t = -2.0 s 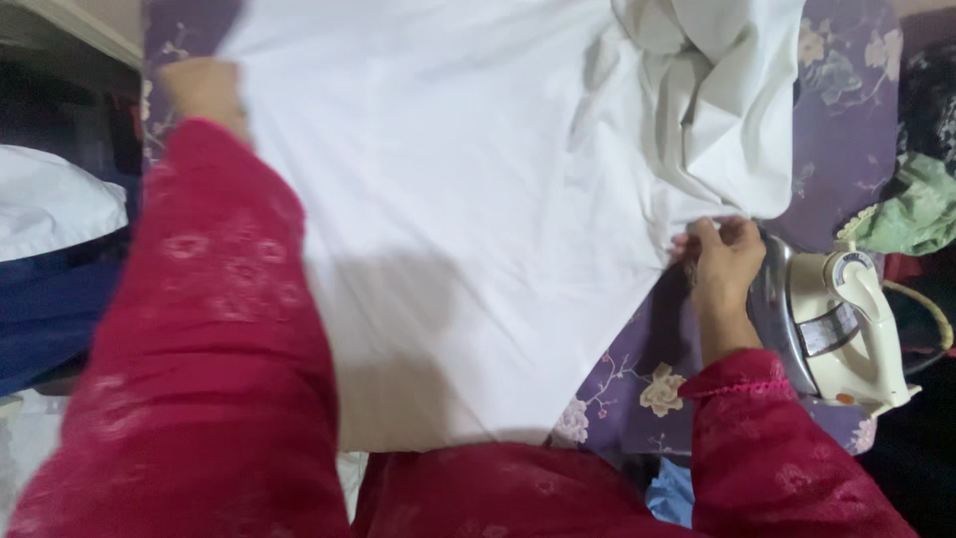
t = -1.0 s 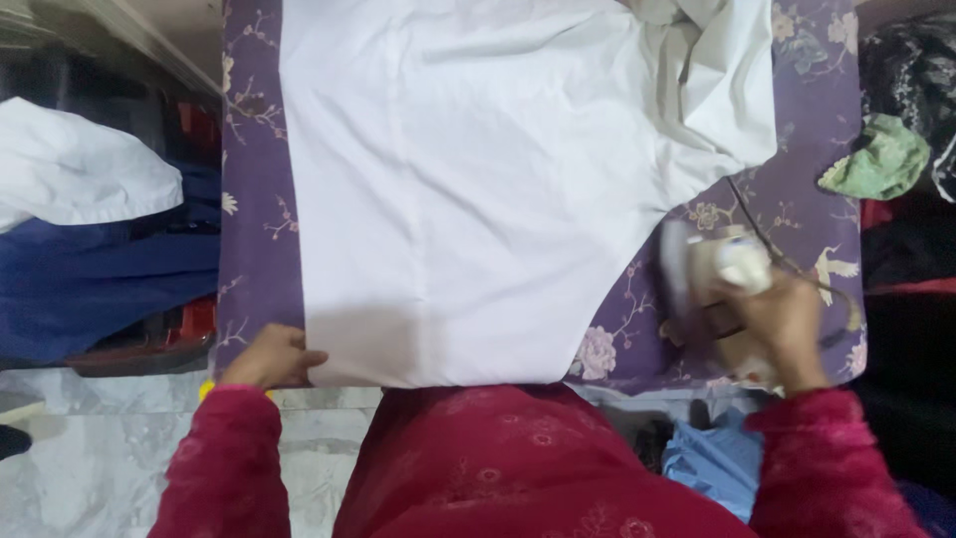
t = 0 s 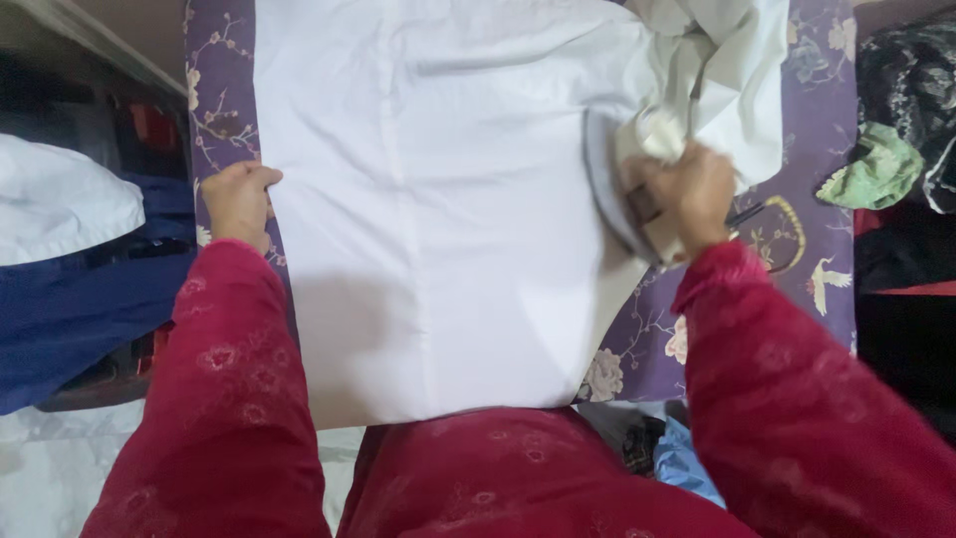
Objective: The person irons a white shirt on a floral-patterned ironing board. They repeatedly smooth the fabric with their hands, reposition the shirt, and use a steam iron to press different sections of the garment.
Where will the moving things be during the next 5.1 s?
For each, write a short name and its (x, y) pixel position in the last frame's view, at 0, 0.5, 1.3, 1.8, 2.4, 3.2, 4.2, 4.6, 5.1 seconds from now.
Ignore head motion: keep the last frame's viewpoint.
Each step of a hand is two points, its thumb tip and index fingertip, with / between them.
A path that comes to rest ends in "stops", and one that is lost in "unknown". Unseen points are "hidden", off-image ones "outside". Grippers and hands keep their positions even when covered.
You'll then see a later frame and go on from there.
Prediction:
white shirt: (485, 179) (477, 181) (489, 170) (518, 193) (443, 223) (472, 203) stops
cream electric iron: (645, 187) (599, 285) (621, 129) (552, 371) (443, 104) (452, 307) (399, 324) (379, 236) (394, 272)
left hand: (276, 175)/(275, 170) (269, 169)/(267, 167) (274, 161)/(274, 158) (361, 386)/(342, 362) (338, 391)/(325, 379) (347, 371)/(305, 339) (378, 505)/(409, 499) outside outside
right hand: (637, 162)/(667, 150) (602, 280)/(621, 290) (601, 100)/(643, 94) (540, 395)/(541, 365) (402, 82)/(440, 55) (431, 329)/(461, 297) (374, 363)/(401, 331) (325, 209)/(372, 199) (343, 269)/(374, 238)

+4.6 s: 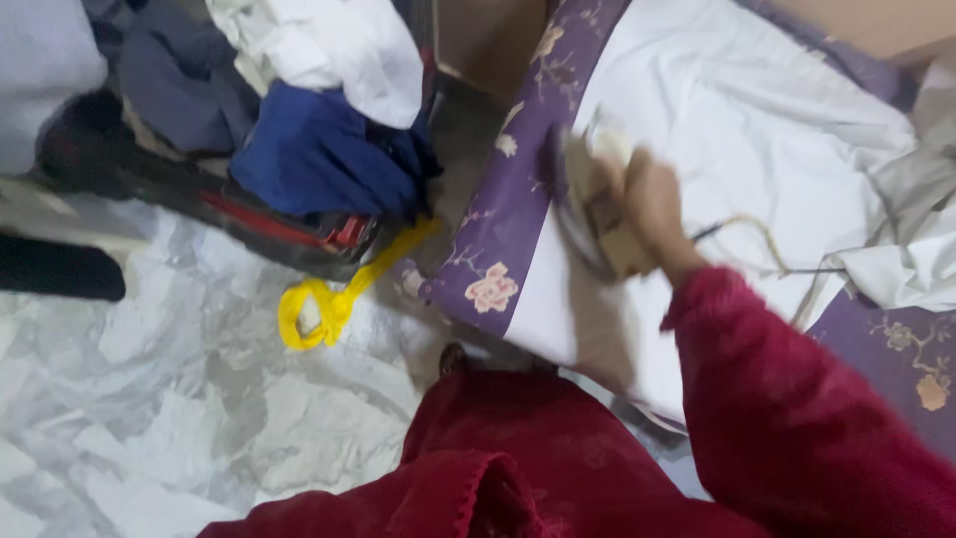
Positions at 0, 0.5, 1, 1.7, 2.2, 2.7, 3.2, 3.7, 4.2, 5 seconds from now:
white shirt: (732, 179) (732, 179) (732, 179) (732, 179) (732, 179) (732, 179) (732, 179) (739, 208) (721, 231) (682, 235)
cream electric iron: (605, 206) (604, 244) (654, 322) (718, 127) (690, 346) (815, 406) (937, 453) outside stops
left hand: (666, 447)/(683, 462) (673, 457)/(690, 456) (596, 250)/(584, 213) (548, 270)/(529, 218) (541, 261)/(531, 213) (536, 259)/(527, 210) (524, 225)/(507, 195) (514, 225)/(501, 214) (506, 265)/(496, 244) (593, 214)/(617, 184)
right hand: (601, 159)/(631, 172) (590, 206)/(615, 201) (619, 326)/(660, 327) (689, 109)/(723, 125) (635, 335)/(663, 346) (793, 381)/(814, 396) (920, 418)/outside (832, 363)/(907, 356) (679, 397)/(705, 399) outside

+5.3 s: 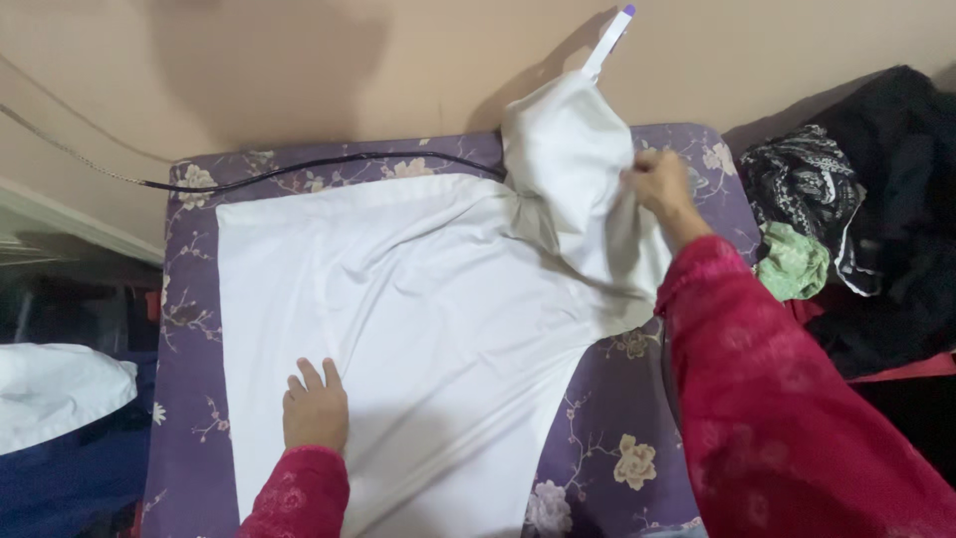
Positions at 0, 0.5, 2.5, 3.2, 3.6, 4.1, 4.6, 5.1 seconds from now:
white shirt: (433, 336) (423, 336) (453, 337) (451, 311) (460, 319) (464, 325) stops
cream electric iron: (669, 377) (669, 377) (669, 377) (669, 377) (669, 377) (669, 377) (739, 431) (375, 524)
left hand: (324, 397)/(323, 363) (327, 400)/(319, 369) (242, 254)/(242, 252) (225, 421)/(228, 417) outside outside (308, 494)/(289, 458) (293, 445)/(262, 406)
right hand: (624, 177)/(627, 171) (546, 410)/(540, 349) (531, 228)/(540, 223) (583, 328)/(595, 329) (561, 481)/(568, 478) (646, 465)/(675, 452) (730, 382)/(765, 383) (421, 496)/(444, 452)

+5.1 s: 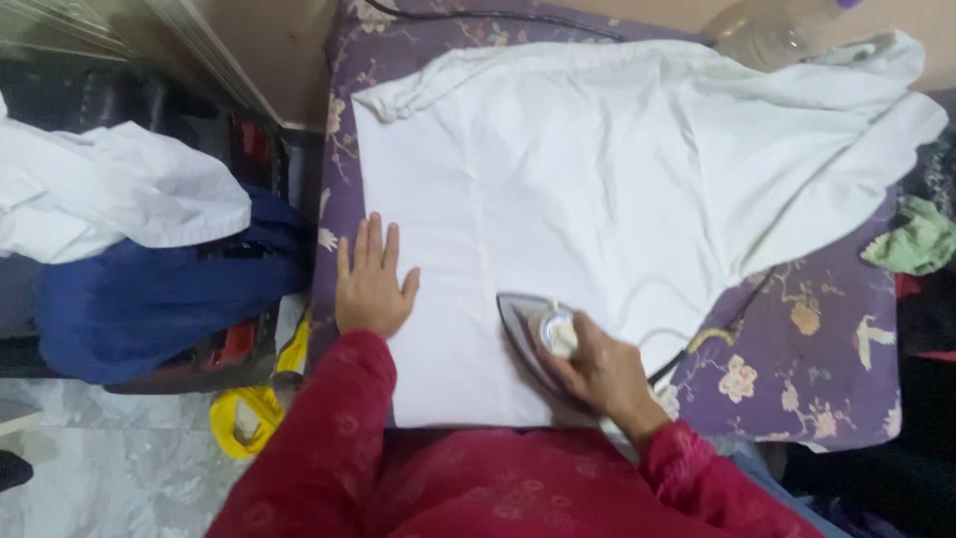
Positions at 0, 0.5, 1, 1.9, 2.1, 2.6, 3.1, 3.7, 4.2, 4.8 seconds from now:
cream electric iron: (565, 351) (563, 119) (598, 351) (656, 108) (661, 179) (688, 314) (718, 125) (717, 334) (711, 154) (639, 306)
left hand: (414, 265)/(389, 218) (418, 267)/(391, 218) (456, 267)/(440, 223) (514, 283)/(506, 229) (516, 283)/(509, 228) (518, 283)/(510, 229) (514, 284)/(508, 229) (511, 282)/(505, 229) (513, 275)/(508, 221) (512, 273)/(507, 223)
right hand: (549, 343)/(572, 311) (540, 78)/(577, 54) (598, 330)/(627, 315) (645, 57)/(690, 49) (649, 134)/(692, 130) (684, 276)/(722, 282) (711, 77)/(752, 74) (710, 297)/(743, 291) (704, 113)/(749, 104) (640, 278)/(667, 276)

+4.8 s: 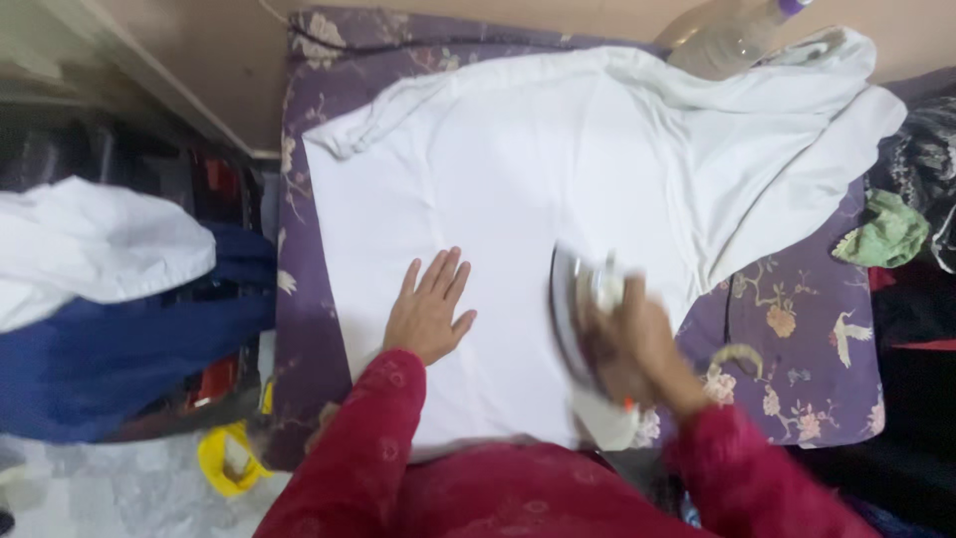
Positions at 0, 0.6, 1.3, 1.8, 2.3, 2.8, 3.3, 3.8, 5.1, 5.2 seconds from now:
cream electric iron: (597, 329) (585, 180) (557, 254) (519, 282) (513, 138) (452, 378) (404, 231) (356, 256) (377, 393) (397, 430)
left hand: (469, 305)/(460, 256) (387, 207)/(370, 154) (391, 208)/(370, 154) (363, 174)/(333, 124) (357, 271)/(325, 223) (354, 346)/(360, 289) (361, 421)/(372, 367) (355, 415)/(369, 363) (338, 352)/(316, 304) (359, 332)/(338, 284)
right hand: (596, 300)/(623, 296) (580, 175)/(619, 159) (563, 221)/(617, 192) (531, 267)/(550, 214) (510, 92)/(541, 45) (481, 345)/(511, 304) (416, 197)/(440, 162) (379, 216)/(409, 189) (398, 369)/(407, 324) (427, 420)/(427, 367)

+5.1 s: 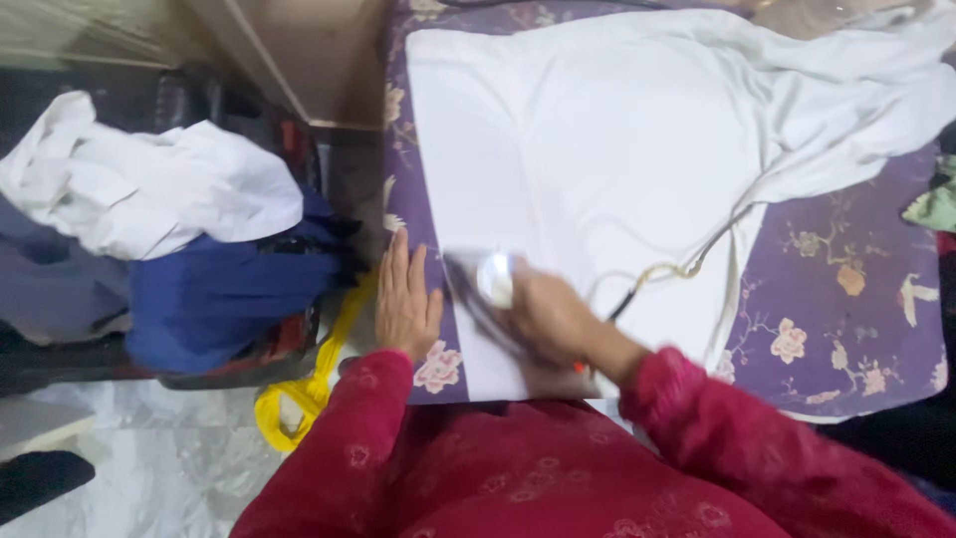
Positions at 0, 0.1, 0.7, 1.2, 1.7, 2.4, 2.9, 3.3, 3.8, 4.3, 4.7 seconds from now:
white shirt: (620, 179) (620, 179) (620, 179) (620, 179) (620, 179) (620, 179) (608, 145) (705, 126) (592, 189) (557, 203) (611, 197)
cream electric iron: (515, 311) (537, 346) (600, 178) (577, 64) (668, 255) (904, 334) (920, 278) (920, 278) (920, 278) (920, 278) hidden
left hand: (440, 292)/(424, 244) (462, 273)/(446, 226) (493, 263)/(475, 216) (496, 262)/(476, 213) (490, 255)/(473, 206) (608, 251)/(601, 202) (577, 251)/(570, 202) (617, 248)/(613, 198) (576, 209)/(563, 203) (511, 210)/(520, 173) (472, 23)/(450, 15)
right hand: (501, 309)/(510, 268) (527, 359)/(527, 310) (573, 189)/(598, 174) (555, 58)/(585, 33) (631, 253)/(658, 249) (844, 311)/(878, 324) (945, 136)/(933, 155) outside (837, 249)/(823, 229) (798, 160)/(793, 149) outside

